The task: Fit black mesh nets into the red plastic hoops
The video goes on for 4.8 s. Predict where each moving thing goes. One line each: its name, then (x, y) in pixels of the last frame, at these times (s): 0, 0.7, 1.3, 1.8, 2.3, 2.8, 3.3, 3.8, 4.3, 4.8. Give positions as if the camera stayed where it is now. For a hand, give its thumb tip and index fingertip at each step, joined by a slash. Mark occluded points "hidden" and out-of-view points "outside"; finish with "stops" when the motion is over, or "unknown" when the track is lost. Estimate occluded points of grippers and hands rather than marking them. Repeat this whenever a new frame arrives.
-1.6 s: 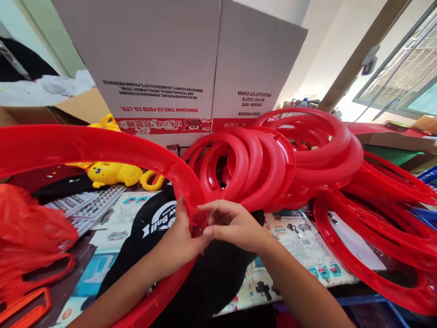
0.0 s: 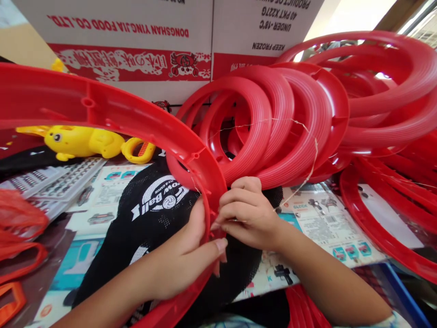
red plastic hoop half with thin wire: (109, 196) (103, 220) (108, 233) (81, 226) (95, 231) (98, 232) (105, 237) (109, 240) (113, 244) (117, 249)
left hand: (224, 233)/(220, 203) (222, 218)/(218, 205) (230, 229)/(221, 211) (226, 235)/(218, 200) (223, 222)/(222, 208) (225, 233)/(224, 213) (235, 245)/(223, 205) (225, 227)/(220, 206) (230, 238)/(220, 213) (231, 233)/(224, 205)
right hand: (214, 218)/(220, 222) (217, 226)/(214, 222) (216, 223)/(217, 223) (215, 215)/(217, 212) (215, 217)/(215, 213) (216, 220)/(215, 216) (218, 220)/(219, 220) (218, 217)/(218, 218) (215, 228)/(215, 226) (217, 223)/(218, 224)

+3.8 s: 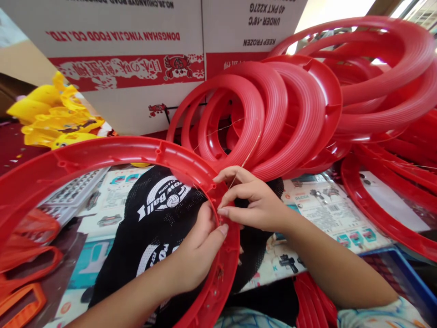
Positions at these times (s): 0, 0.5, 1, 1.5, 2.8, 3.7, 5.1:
red plastic hoop half with thin wire: (119, 237) (123, 240) (127, 244) (126, 239) (128, 244) (132, 248) (137, 249)
left hand: (228, 220)/(222, 202) (234, 231)/(223, 208) (234, 225)/(226, 199) (230, 235)/(222, 198) (236, 239)/(230, 207) (245, 241)/(237, 213) (248, 249)/(245, 222)
right hand: (220, 210)/(220, 211) (218, 221)/(217, 219) (220, 217)/(221, 217) (217, 216)/(215, 212) (216, 216)/(219, 212) (217, 212)/(220, 212) (218, 221)/(221, 219)

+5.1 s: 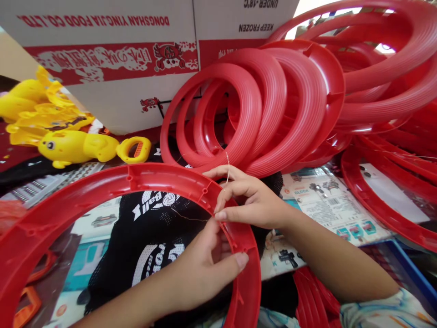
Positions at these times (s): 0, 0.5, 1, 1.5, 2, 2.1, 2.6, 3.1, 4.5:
red plastic hoop half with thin wire: (128, 251) (125, 250) (125, 249) (127, 254) (122, 259) (122, 260) (120, 261) (123, 258) (123, 262)
left hand: (246, 246)/(244, 218) (232, 223)/(225, 211) (232, 239)/(226, 219) (241, 247)/(235, 227) (243, 252)/(242, 233) (244, 251)/(242, 233) (234, 226)/(228, 215) (235, 229)/(230, 214) (235, 229)/(222, 217)
right hand: (215, 219)/(218, 216) (208, 217)/(211, 217) (212, 223)/(212, 223) (212, 217)/(209, 212) (214, 224)/(214, 222) (211, 222)/(211, 220) (209, 218)/(209, 214) (210, 226)/(213, 222) (208, 228)/(207, 223)

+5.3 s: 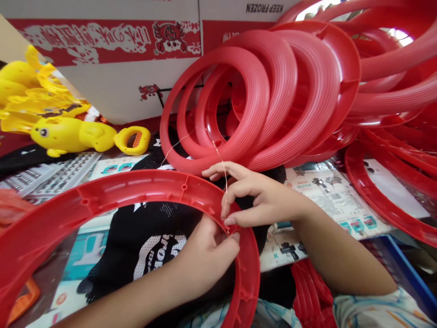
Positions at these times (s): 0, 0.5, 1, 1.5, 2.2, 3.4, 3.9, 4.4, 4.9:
red plastic hoop half with thin wire: (128, 253) (128, 254) (131, 253) (142, 250) (151, 242) (146, 238) (140, 240) (138, 242) (136, 242)
left hand: (246, 229)/(243, 213) (245, 227)/(240, 205) (247, 232)/(239, 213) (245, 231)/(238, 218) (236, 222)/(218, 192) (239, 229)/(230, 203) (244, 244)/(237, 219) (247, 236)/(245, 219) (244, 235)/(235, 218)
right hand: (226, 221)/(226, 219) (223, 217)/(224, 224) (225, 223)/(222, 223) (227, 214)/(226, 225) (228, 213)/(228, 221) (225, 211)/(225, 213) (224, 214)/(223, 215) (222, 214)/(222, 212) (223, 217)/(224, 214)

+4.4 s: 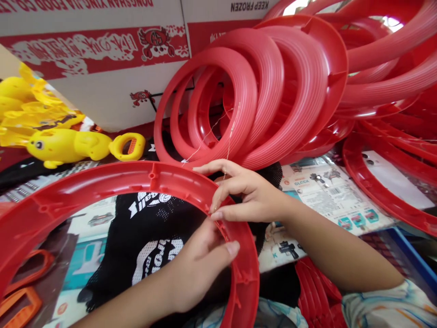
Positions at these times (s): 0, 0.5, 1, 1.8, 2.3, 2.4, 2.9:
red plastic hoop half with thin wire: (127, 249) (125, 250) (128, 248) (130, 251) (136, 246) (135, 246) (134, 251)
left hand: (241, 237)/(240, 219) (238, 235)/(229, 218) (243, 249)/(241, 226) (239, 230)/(234, 219) (236, 227)/(229, 213) (235, 225)/(229, 213) (240, 231)/(232, 220)
right hand: (212, 216)/(213, 214) (214, 220)/(214, 216) (213, 219)/(216, 217) (216, 241)/(219, 230) (210, 225)/(217, 225) (209, 222)/(216, 223) (217, 234)/(218, 226)

